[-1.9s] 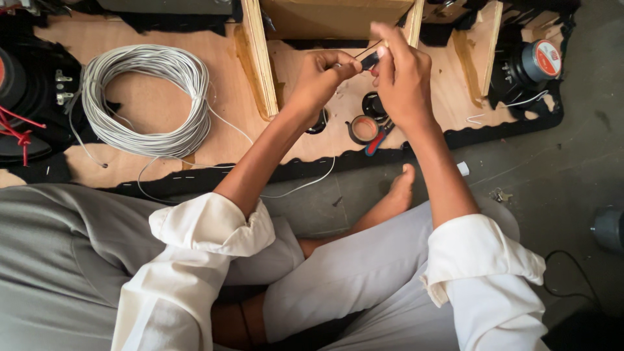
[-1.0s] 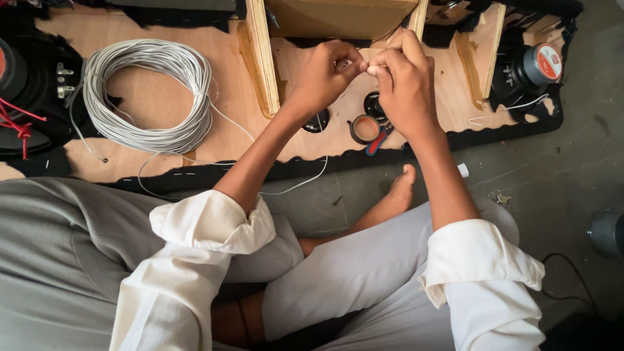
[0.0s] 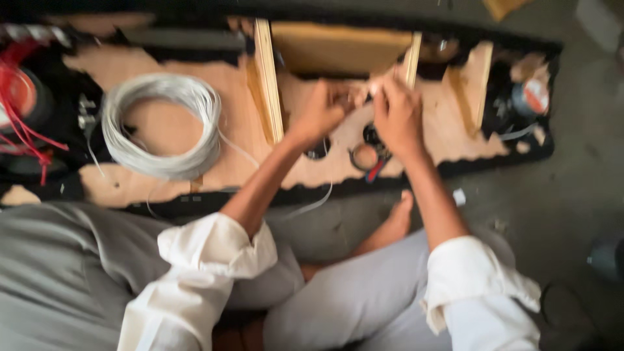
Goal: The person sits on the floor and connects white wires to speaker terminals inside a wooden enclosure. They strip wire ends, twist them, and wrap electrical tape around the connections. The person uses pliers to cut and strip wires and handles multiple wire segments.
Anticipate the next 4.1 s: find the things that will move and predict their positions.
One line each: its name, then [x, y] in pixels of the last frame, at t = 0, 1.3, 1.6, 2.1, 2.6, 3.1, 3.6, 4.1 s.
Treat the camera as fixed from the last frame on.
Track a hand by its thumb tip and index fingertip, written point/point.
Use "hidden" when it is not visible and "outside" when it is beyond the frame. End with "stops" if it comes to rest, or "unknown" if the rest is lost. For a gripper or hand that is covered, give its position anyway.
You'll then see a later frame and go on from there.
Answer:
thin black wire: hidden [379, 67] [368, 80] [368, 79] [374, 76] [374, 78] [384, 74] [380, 80]
left hand: [361, 99]/[365, 97] [357, 100]/[355, 106] [354, 97]/[354, 106] [359, 101]/[360, 101] [355, 99]/[351, 102] [361, 95]/[354, 99] [361, 106]/[358, 100] [360, 111]/[359, 108]
right hand: [378, 86]/[377, 87] [371, 115]/[370, 93] [368, 103]/[370, 96] [372, 90]/[370, 91] [366, 100]/[363, 93] [361, 106]/[368, 99] [375, 101]/[376, 98] [369, 108]/[373, 103]

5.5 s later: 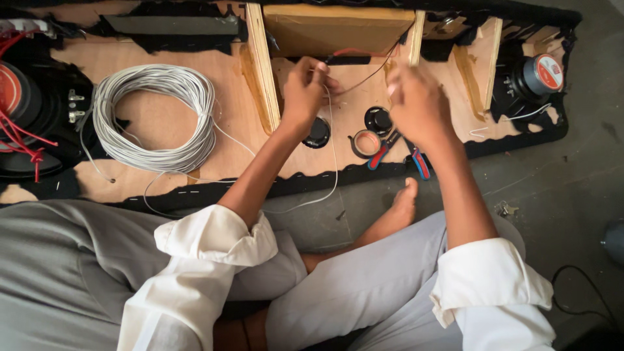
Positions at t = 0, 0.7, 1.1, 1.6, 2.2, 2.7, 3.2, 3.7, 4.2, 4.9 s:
black electrical tape roll: [367, 143] [379, 110] [380, 86] [389, 100] [391, 143] [381, 143] [385, 151] [395, 142] [393, 138] [394, 117]
thin black wire: [374, 72] [385, 80] stops
thin red wire: [349, 51] [381, 97] stops
left hand: [324, 66]/[327, 71] [372, 113]/[361, 104] [359, 79]/[354, 85] [331, 58]/[322, 57] [354, 134]/[362, 121] [356, 150]/[371, 120] [364, 172]/[378, 159] [386, 191]/[391, 171] [379, 188]/[383, 179] [395, 200]/[401, 188]
right hand: [395, 98]/[387, 83] [378, 108]/[379, 102] [378, 93]/[378, 68] [391, 108]/[400, 82] [388, 151]/[390, 125] [381, 148]/[382, 126] [390, 155]/[376, 140] [401, 135]/[401, 138] [402, 127]/[400, 134] [404, 116]/[402, 116]

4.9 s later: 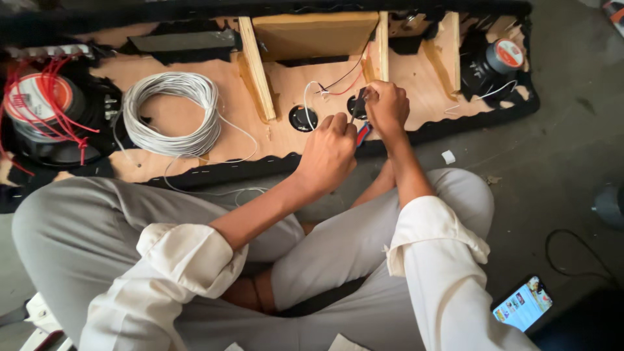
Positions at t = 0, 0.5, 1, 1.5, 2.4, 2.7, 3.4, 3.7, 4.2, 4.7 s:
black electrical tape roll: [364, 98] hidden hidden hidden [348, 120] stops
piece of black tape: [355, 110] [320, 106] [316, 113] [305, 109] [345, 31] [335, 33] [340, 50] [330, 72] [330, 73] [325, 71]
loose length of white wire: [307, 112] [307, 112] [307, 112] [307, 112] [328, 150] [330, 148] [316, 146] [315, 148] [315, 149] [318, 144]
thin black wire: [349, 72] [349, 72] [349, 72] [349, 72] [328, 81] [364, 44] [341, 85] [339, 87] [357, 46] [350, 79]
left hand: [347, 152]/[349, 141] [322, 116]/[320, 104] [314, 126]/[314, 90] [311, 118]/[294, 84] [308, 90]/[316, 82] [318, 85]/[320, 81] [323, 79]/[327, 82] [321, 83]/[326, 86] [320, 79]/[326, 84] [317, 84]/[324, 83]
right hand: [372, 97]/[371, 97] [352, 112]/[355, 78] [316, 101]/[317, 107] [313, 108]/[315, 109] [350, 81]/[351, 34] [336, 87]/[340, 30] [341, 73]/[341, 46] [334, 73]/[334, 70] [331, 78]/[333, 72] [330, 77]/[331, 59]

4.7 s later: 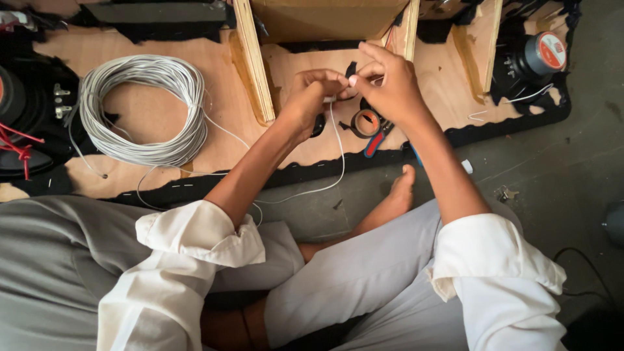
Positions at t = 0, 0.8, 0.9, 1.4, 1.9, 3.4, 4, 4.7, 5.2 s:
thin black wire: [375, 79] [358, 82] [356, 83] [383, 43] [384, 44] [384, 37] [385, 37] [379, 39] [381, 44]
left hand: [339, 85]/[348, 83] [343, 84]/[338, 89] [341, 86]/[338, 92] [340, 79]/[342, 76] [348, 84]/[350, 85] [342, 69]/[347, 77] [345, 71]/[350, 73] [342, 69]/[347, 76] [339, 74]/[339, 73]
right hand: [357, 78]/[359, 55] [361, 83]/[358, 80] [362, 89]/[355, 75] [359, 79]/[362, 74] [360, 66]/[362, 69] [353, 88]/[355, 64] [363, 63]/[367, 61] [357, 69]/[350, 45] [351, 76]/[355, 75]

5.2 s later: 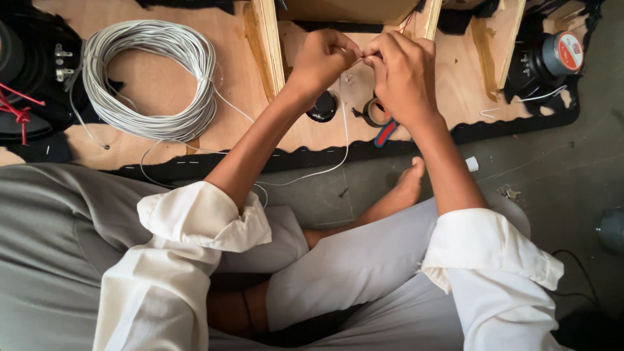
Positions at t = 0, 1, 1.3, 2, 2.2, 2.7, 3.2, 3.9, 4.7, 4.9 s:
thin black wire: [405, 21] [403, 20] [401, 21] [362, 67] [372, 63] [411, 23] stops
thin red wire: [361, 66] [361, 66] [361, 66] [376, 47] [369, 55] [411, 24] [409, 14] [412, 10] [409, 16] [409, 15]
left hand: [353, 54]/[353, 53] [349, 57]/[356, 67] [346, 50]/[356, 62] [361, 52]/[367, 56] [356, 46]/[361, 49] [361, 63]/[352, 66] [353, 54]/[354, 58] [361, 59]/[363, 57] [357, 57]/[355, 60] [369, 55]/[367, 48]
right hand: [367, 56]/[372, 55] [368, 64]/[374, 51] [372, 58]/[378, 54] [395, 38]/[388, 33] [384, 65]/[380, 44] [378, 59]/[380, 54] [370, 55]/[376, 49] [372, 47]/[376, 37] [379, 55]/[378, 53] [384, 55]/[383, 52]

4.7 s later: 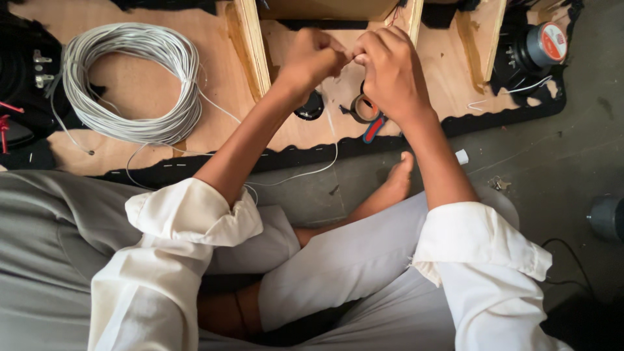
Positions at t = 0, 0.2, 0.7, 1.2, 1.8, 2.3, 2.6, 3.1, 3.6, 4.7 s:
black electrical tape roll: [365, 108] [365, 108] [365, 108] [365, 108] [365, 108] [365, 108] [365, 103] [394, 109] [406, 99] [421, 90]
loose length of white wire: [336, 148] [338, 148] [335, 148] [340, 151] [345, 152] [339, 154] [345, 162] stops
thin red wire: [394, 17] [394, 16] [389, 22] [359, 36] [361, 56] [360, 62] [376, 44] stops
left hand: [344, 58]/[343, 61] [356, 55]/[354, 49] [345, 61]/[348, 64] [349, 65]/[348, 62] [356, 67]/[351, 62] [352, 64]/[344, 62] [355, 92]/[355, 57] [366, 101]/[373, 94] [363, 80]/[359, 80] [334, 54]/[338, 47]
right hand: [365, 56]/[364, 53] [370, 55]/[369, 52] [365, 54]/[365, 52] [363, 63]/[367, 49] [366, 56]/[360, 35] [376, 52]/[374, 39] [366, 116]/[365, 107] [376, 120]/[380, 111] [381, 93]/[395, 81] [394, 79]/[396, 84]

